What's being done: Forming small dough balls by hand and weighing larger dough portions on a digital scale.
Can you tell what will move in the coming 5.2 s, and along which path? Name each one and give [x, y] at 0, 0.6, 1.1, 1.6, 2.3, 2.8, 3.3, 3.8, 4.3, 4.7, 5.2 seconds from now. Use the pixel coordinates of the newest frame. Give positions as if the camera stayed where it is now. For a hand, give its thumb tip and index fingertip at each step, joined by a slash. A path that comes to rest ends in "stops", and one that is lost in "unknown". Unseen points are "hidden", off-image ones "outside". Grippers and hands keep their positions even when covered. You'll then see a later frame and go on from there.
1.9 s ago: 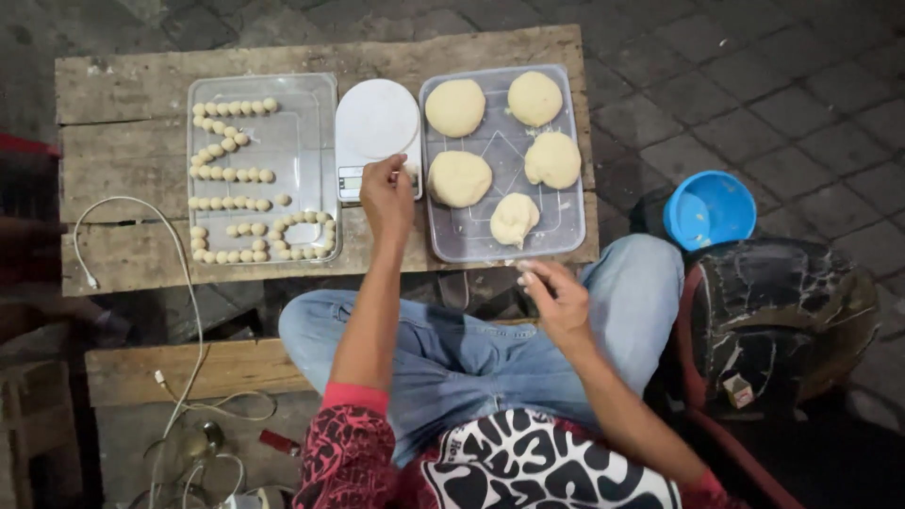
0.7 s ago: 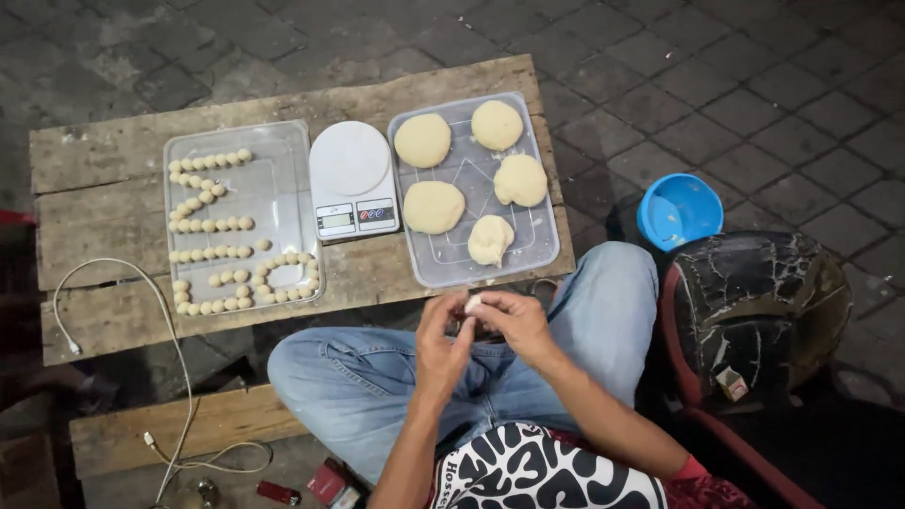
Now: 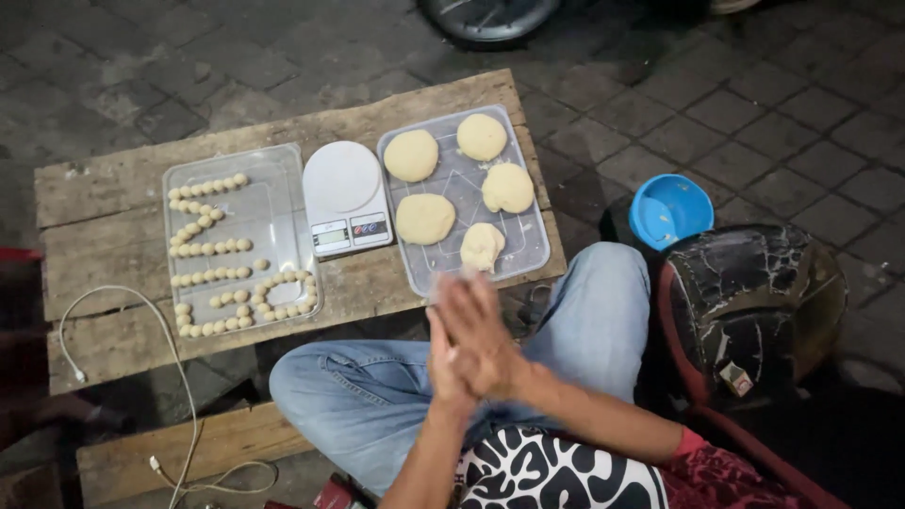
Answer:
small dough ball: hidden hidden hidden hidden hidden hidden hidden hidden hidden [365, 322] [314, 285]
left hand: [431, 289]/[457, 286] [472, 346]/[491, 346] [425, 344]/[430, 295] [486, 356]/[489, 331] [456, 332]/[474, 310] [461, 412]/[441, 361] [449, 358]/[457, 335] [429, 358]/[456, 318] [442, 321]/[461, 304] [381, 310]/[387, 307] [281, 258]/[266, 246]
right hand: [450, 352]/[434, 297] [455, 356]/[432, 292] [436, 412]/[403, 344] [450, 356]/[427, 301] [452, 357]/[428, 299] [451, 370]/[429, 306] [458, 371]/[434, 327] [443, 427]/[407, 372] [434, 365]/[402, 312] [479, 335]/[469, 311] [468, 327]/[460, 313]

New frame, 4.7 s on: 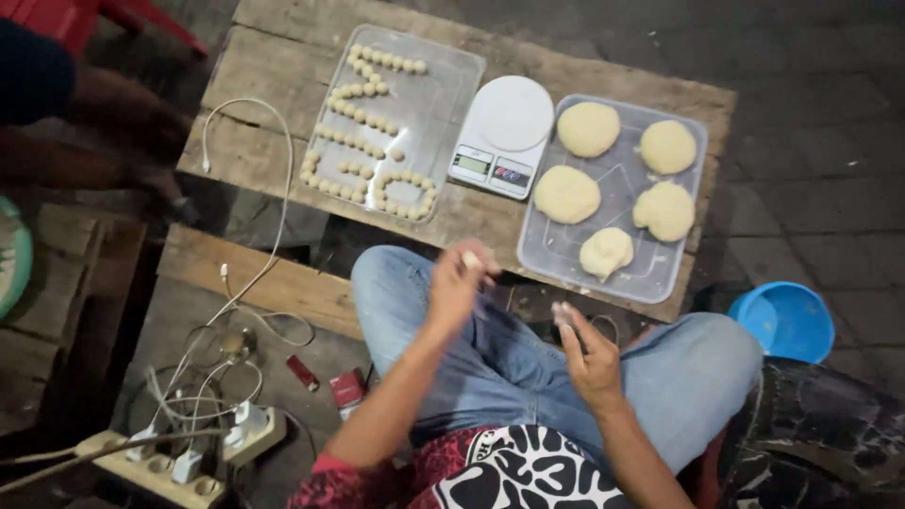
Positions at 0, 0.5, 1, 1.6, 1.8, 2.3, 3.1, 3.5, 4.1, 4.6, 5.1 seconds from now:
small dough ball: [471, 260] [440, 201] [415, 152] [414, 158] stops
small dough piece: hidden hidden hidden hidden hidden hidden hidden [606, 266] [596, 290] [591, 271] [533, 190]
left hand: [483, 257]/[488, 258] [415, 161]/[410, 144] [408, 155]/[409, 139] [406, 160]/[410, 157] [408, 165]/[408, 156] [396, 168]/[408, 149] [592, 277]/[603, 251] [596, 270]/[609, 253] [590, 272]/[602, 249] [596, 278]/[595, 263] [534, 191]/[525, 186]
right hand: [561, 331]/[564, 304] [552, 317]/[551, 301] [558, 314]/[555, 299] [557, 316]/[555, 301] [557, 318]/[556, 301] [564, 316]/[563, 301] [596, 274]/[609, 262] [596, 272]/[611, 264] [597, 291]/[603, 280] [643, 289]/[621, 262] [649, 289]/[647, 272]

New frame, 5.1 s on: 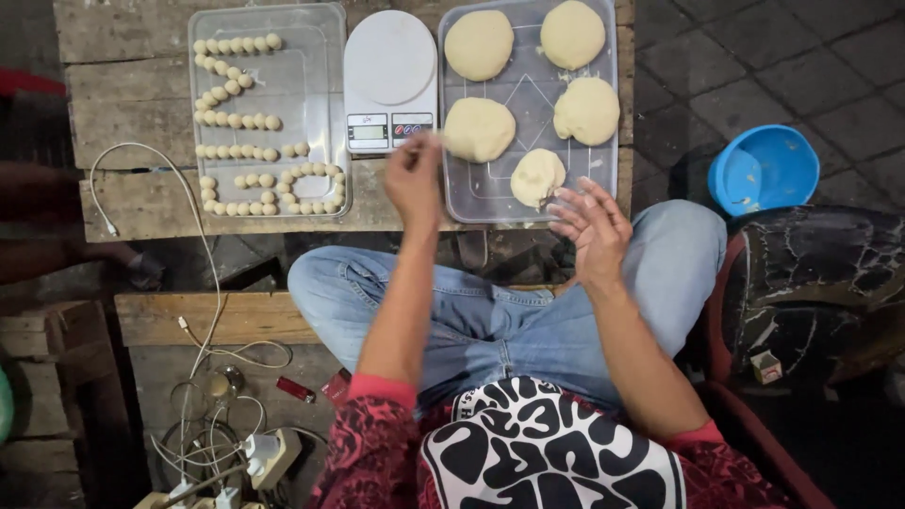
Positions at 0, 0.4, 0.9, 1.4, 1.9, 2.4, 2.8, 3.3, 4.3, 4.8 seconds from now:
small dough piece: [436, 137] [419, 113] [398, 83] [398, 83] [398, 83] [398, 83] [398, 83] [404, 72] [520, 216] [522, 224]
tiny pinch of dough: hidden hidden hidden hidden [531, 223] [508, 219] [429, 133] hidden hidden hidden
left hand: [437, 138]/[427, 135] [398, 77]/[400, 66] [456, 180]/[450, 161] [507, 225]/[503, 212] [504, 227]/[501, 218] [514, 228]/[505, 213] [433, 143]/[427, 138] [403, 77]/[397, 72] [507, 217]/[506, 203] [512, 200]/[508, 194]
right hand: [591, 200]/[586, 180] [585, 202]/[582, 186] [538, 213]/[551, 199] [531, 213]/[538, 207] [532, 235]/[535, 230] [538, 224]/[521, 216] [539, 216]/[526, 218] [523, 223]/[520, 215] [524, 216]/[524, 210] [525, 222]/[524, 217]

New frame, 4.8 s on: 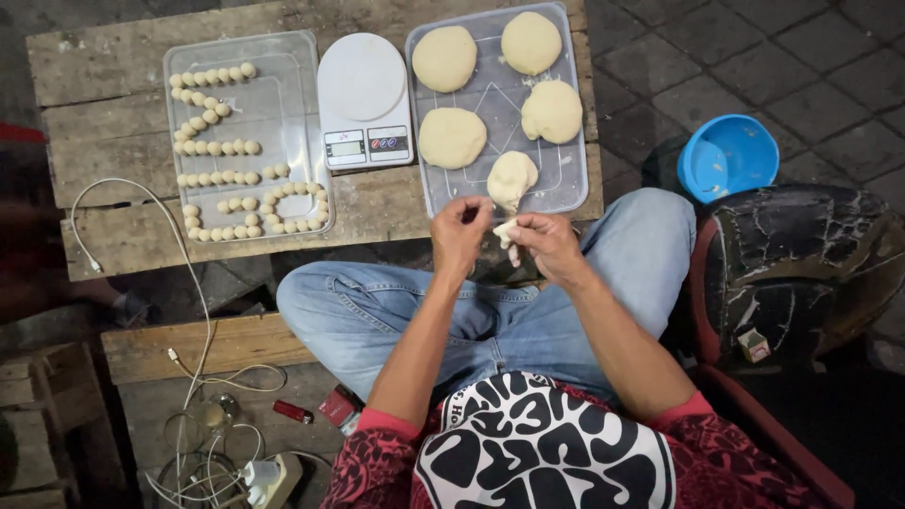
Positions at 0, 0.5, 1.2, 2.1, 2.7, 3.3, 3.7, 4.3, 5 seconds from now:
small dough piece: [505, 230] [523, 204] [495, 227] [491, 232] [492, 240] [488, 261] [481, 251] [491, 262] [501, 271]
left hand: [492, 208]/[489, 202] [490, 201]/[500, 185] [493, 245]/[489, 232] [490, 242]/[489, 231] [494, 250]/[491, 238] [475, 260]/[484, 260] [483, 258]/[482, 246] [477, 255]/[485, 261] [490, 261]/[492, 266]
right hand: [508, 228]/[507, 224] [537, 204]/[530, 198] [500, 241]/[499, 217] [494, 244]/[493, 223] [500, 242]/[503, 232] [491, 261]/[492, 250] [489, 265]/[490, 255] [493, 267]/[495, 247] [504, 274]/[507, 255]

